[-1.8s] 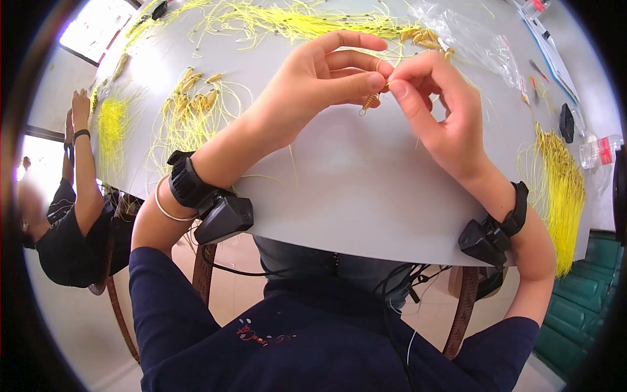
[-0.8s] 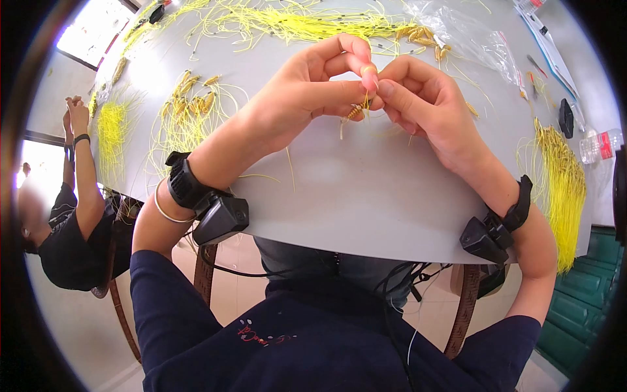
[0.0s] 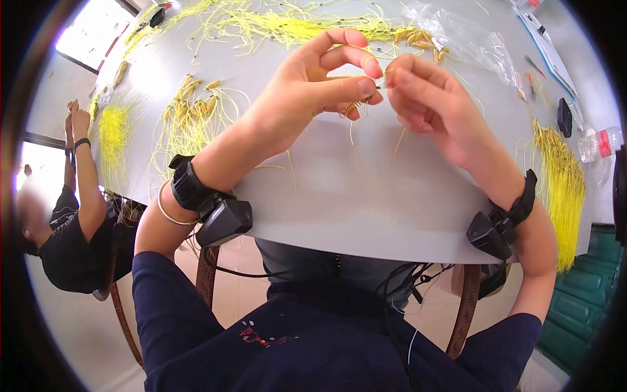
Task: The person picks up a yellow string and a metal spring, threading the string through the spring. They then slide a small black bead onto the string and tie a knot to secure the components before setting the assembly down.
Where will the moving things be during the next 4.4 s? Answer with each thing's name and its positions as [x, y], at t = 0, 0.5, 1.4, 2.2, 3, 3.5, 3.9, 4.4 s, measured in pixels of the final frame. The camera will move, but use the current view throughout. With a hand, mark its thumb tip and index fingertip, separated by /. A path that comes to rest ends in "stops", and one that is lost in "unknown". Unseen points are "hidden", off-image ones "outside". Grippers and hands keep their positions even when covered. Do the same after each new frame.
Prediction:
yellow string with gold spring: [361, 102] [377, 125] [361, 119] [366, 133] [354, 108] [340, 109] [347, 108] [342, 117]
left hand: [372, 88]/[371, 53] [389, 113]/[390, 54] [372, 108]/[335, 79] [376, 122]/[350, 97] [372, 102]/[336, 79] [356, 110]/[334, 84] [357, 107]/[341, 82] [355, 120]/[344, 87]
right hand: [401, 73]/[387, 86] [461, 36]/[444, 36] [380, 108]/[378, 113] [513, 230]/[493, 234] [382, 70]/[372, 74] [364, 96]/[354, 100] [367, 95]/[359, 102] [363, 112]/[361, 113]

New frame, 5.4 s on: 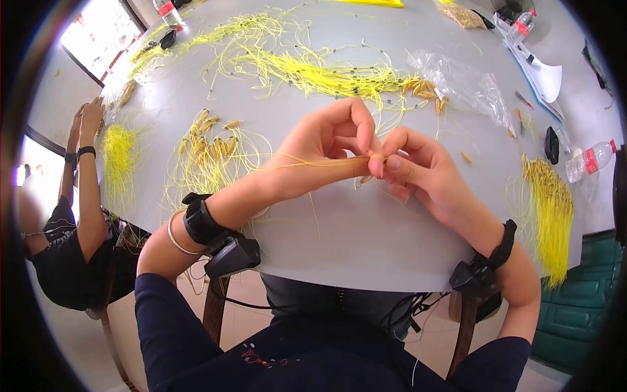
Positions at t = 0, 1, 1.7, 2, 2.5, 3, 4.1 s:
yellow string with gold spring: [366, 169] [414, 186] [378, 159] [372, 139] [376, 154] [379, 156] [382, 153]
left hand: [372, 166]/[359, 145] [379, 218]/[405, 187] [372, 163]/[363, 172] [360, 147]/[356, 158] [373, 160]/[380, 135] [372, 161]/[370, 159] [376, 159]/[370, 152]
right hand: [395, 159]/[384, 161] [485, 106]/[479, 102] [398, 148]/[399, 149] [419, 116]/[418, 130] [396, 161]/[391, 147] [396, 160]/[399, 153] [392, 154]/[394, 148]

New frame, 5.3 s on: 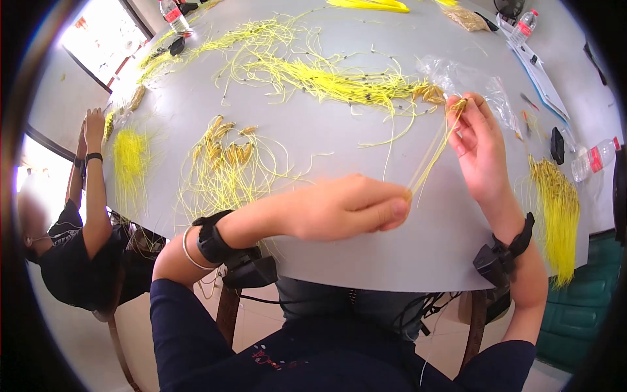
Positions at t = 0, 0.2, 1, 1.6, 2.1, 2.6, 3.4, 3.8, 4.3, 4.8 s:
yellow string with gold spring: [439, 147] [452, 160] [409, 180] [298, 89] [164, 183] [217, 150] hidden hidden hidden hidden
yellow string with black bead: hidden hidden hidden hidden hidden hidden hidden [372, 104] [405, 119] [401, 133]
left hand: [409, 201]/[380, 221] [394, 248]/[372, 253] [398, 194]/[397, 183] [269, 47]/[312, 41] [139, 159]/[148, 142] [202, 126]/[199, 120] [373, 111]/[369, 104] [367, 105]/[365, 100] [397, 119]/[391, 112] [392, 117]/[390, 113]
right hand: [473, 101]/[462, 98] [492, 94]/[481, 90] [404, 184]/[406, 159] [357, 242]/[359, 254] [350, 285]/[360, 276] [351, 289]/[361, 281] [362, 288]/[365, 279] [362, 285]/[366, 278] [438, 133]/[421, 129] [414, 144]/[410, 143]

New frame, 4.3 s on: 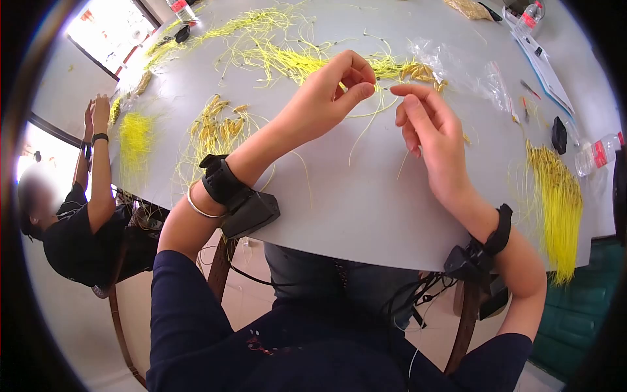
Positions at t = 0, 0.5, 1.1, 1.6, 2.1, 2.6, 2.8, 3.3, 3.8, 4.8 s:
yellow string with black bead: [380, 88] [377, 102] [387, 97] [387, 106] [370, 139] [350, 198] [353, 196] [351, 191] [360, 163] [389, 107]
gold metal spring: hidden hidden hidden hidden hidden hidden hidden hidden [436, 91] [381, 111]
left hand: [371, 88]/[365, 82] [367, 87]/[365, 83] [355, 85]/[353, 83] [382, 98]/[380, 100] [388, 135]/[388, 127] [396, 81]/[401, 80] [434, 90]/[432, 85] [441, 85]/[437, 80] [440, 78]/[434, 75] [380, 112]/[381, 104]
right hand: [409, 98]/[394, 96] [391, 113]/[388, 114] [435, 86]/[426, 96] [411, 104]/[399, 110] [378, 142]/[378, 141] [362, 199]/[362, 196] [365, 197]/[368, 194] [364, 191]/[362, 188] [369, 169]/[369, 165] [394, 110]/[395, 109]

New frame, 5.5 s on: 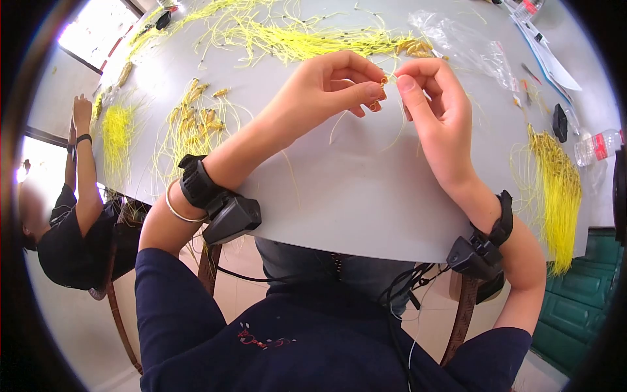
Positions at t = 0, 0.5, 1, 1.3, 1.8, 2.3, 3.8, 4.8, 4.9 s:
gold metal spring: [374, 104] [375, 107] [375, 111] [379, 102] [377, 116] [385, 102] [371, 115] [367, 124] [367, 126]
right hand: [401, 82]/[401, 79] [400, 83]/[401, 84] [399, 83]/[390, 86] [391, 87]/[388, 92] [385, 98]/[391, 107] [396, 87]/[398, 96] [409, 82]/[410, 83] stops

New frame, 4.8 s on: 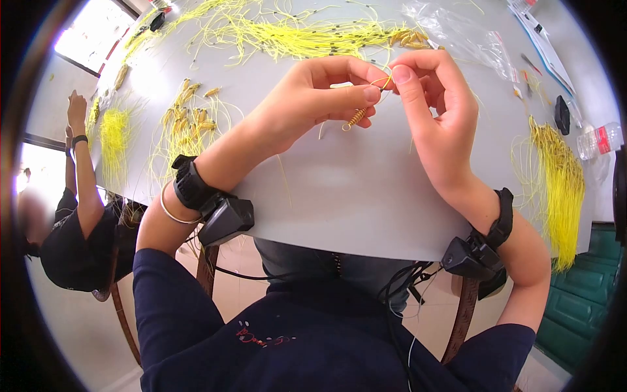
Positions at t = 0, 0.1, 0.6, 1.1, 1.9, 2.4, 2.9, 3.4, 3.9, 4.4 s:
yellow string with black bead: [386, 80] [386, 83] [349, 96] [397, 73] [406, 82] [373, 85] [377, 91] [385, 96] [375, 85] [378, 83]
gold metal spring: [356, 118] [355, 120] [346, 106] [349, 102] [352, 104] [350, 100] [353, 107] [356, 115] [353, 109] [352, 108]
left hand: [376, 92]/[384, 88] [377, 93]/[384, 89] [359, 74]/[362, 78] [364, 76]/[380, 65] [369, 81]/[369, 67] [367, 74]/[364, 56] [371, 84]/[369, 66] [377, 95]/[379, 81] [371, 85]/[370, 67] [372, 87]/[372, 70]
right hand: [400, 71]/[400, 71] [401, 72]/[399, 70] [373, 86]/[372, 78] [456, 44]/[437, 58] [454, 48]/[443, 42] [381, 90]/[382, 90] [382, 94]/[382, 99] [394, 80]/[396, 86] [382, 83]/[380, 86] [388, 79]/[385, 87]

